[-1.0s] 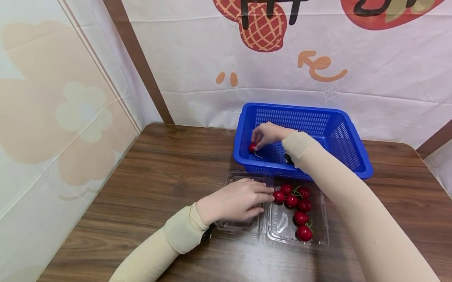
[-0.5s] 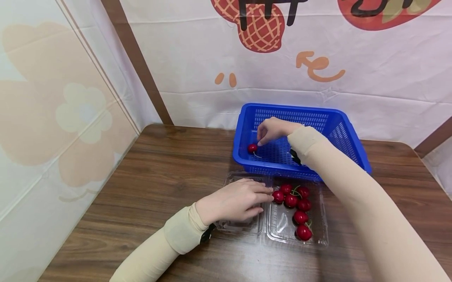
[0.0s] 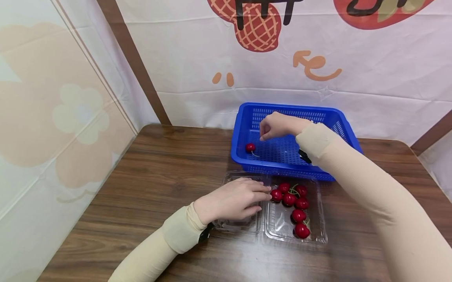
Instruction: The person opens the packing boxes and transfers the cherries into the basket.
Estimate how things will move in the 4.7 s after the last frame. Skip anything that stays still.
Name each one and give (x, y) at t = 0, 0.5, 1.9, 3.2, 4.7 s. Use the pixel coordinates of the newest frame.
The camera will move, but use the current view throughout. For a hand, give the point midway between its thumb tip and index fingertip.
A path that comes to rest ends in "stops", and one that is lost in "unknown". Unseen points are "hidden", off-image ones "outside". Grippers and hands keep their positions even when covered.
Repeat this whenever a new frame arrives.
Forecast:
right hand: (253, 140) (260, 140) (286, 160) (287, 205) (292, 230)

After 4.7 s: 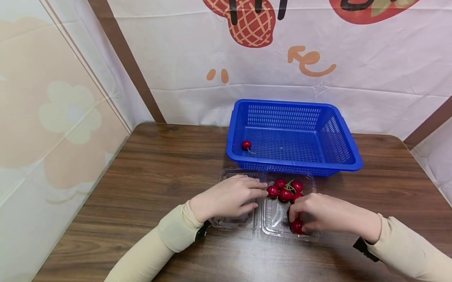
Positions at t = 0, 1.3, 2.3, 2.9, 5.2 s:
red cherry: (297, 226) (295, 225) (293, 224) (292, 221) (305, 178)
right hand: (288, 227) (285, 228) (284, 227) (282, 223) (292, 181)

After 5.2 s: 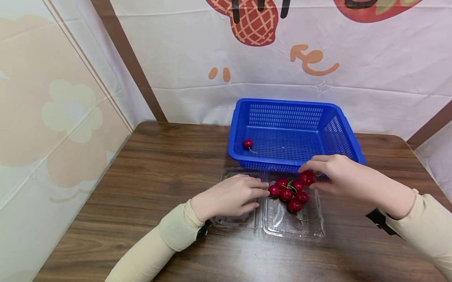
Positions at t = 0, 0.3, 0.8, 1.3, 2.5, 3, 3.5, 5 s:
red cherry: (307, 178) (307, 171) (307, 160) (308, 153) (299, 141) (295, 139) (290, 137) (277, 131)
right hand: (294, 181) (294, 175) (295, 164) (296, 157) (288, 145) (284, 142) (279, 140) (267, 133)

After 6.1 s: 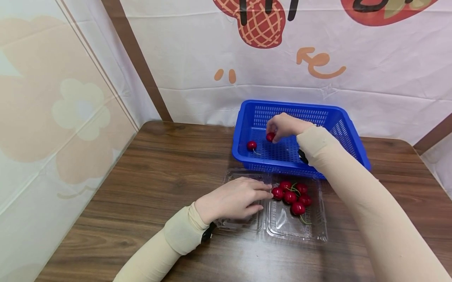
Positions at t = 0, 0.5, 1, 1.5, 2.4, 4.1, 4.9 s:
red cherry: (271, 136) (266, 139) (262, 142) (261, 145) stops
right hand: (261, 138) (257, 141) (253, 143) (252, 145) (251, 145) (267, 136) (282, 140)

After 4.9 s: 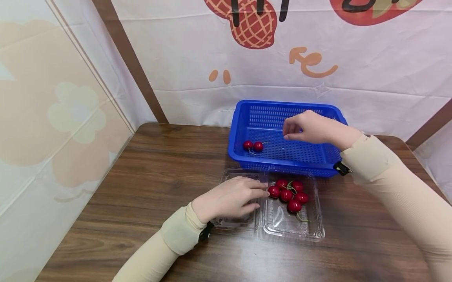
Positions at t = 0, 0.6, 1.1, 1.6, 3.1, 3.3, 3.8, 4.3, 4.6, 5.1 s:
right hand: (276, 138) (285, 149) unknown

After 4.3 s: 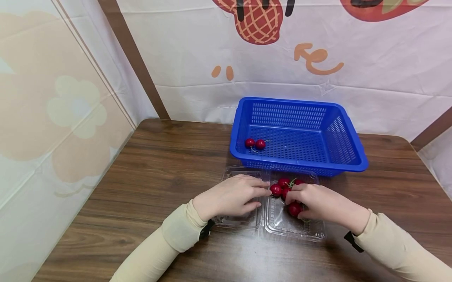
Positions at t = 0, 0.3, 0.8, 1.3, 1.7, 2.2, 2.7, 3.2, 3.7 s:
red cherry: (295, 209) (294, 210) (293, 210) (293, 209) (295, 205) (299, 194) (305, 183) (306, 177) (307, 168)
right hand: (284, 212) (283, 213) (282, 212) (283, 212) (283, 208) (287, 195) (293, 185) (293, 180) (294, 171)

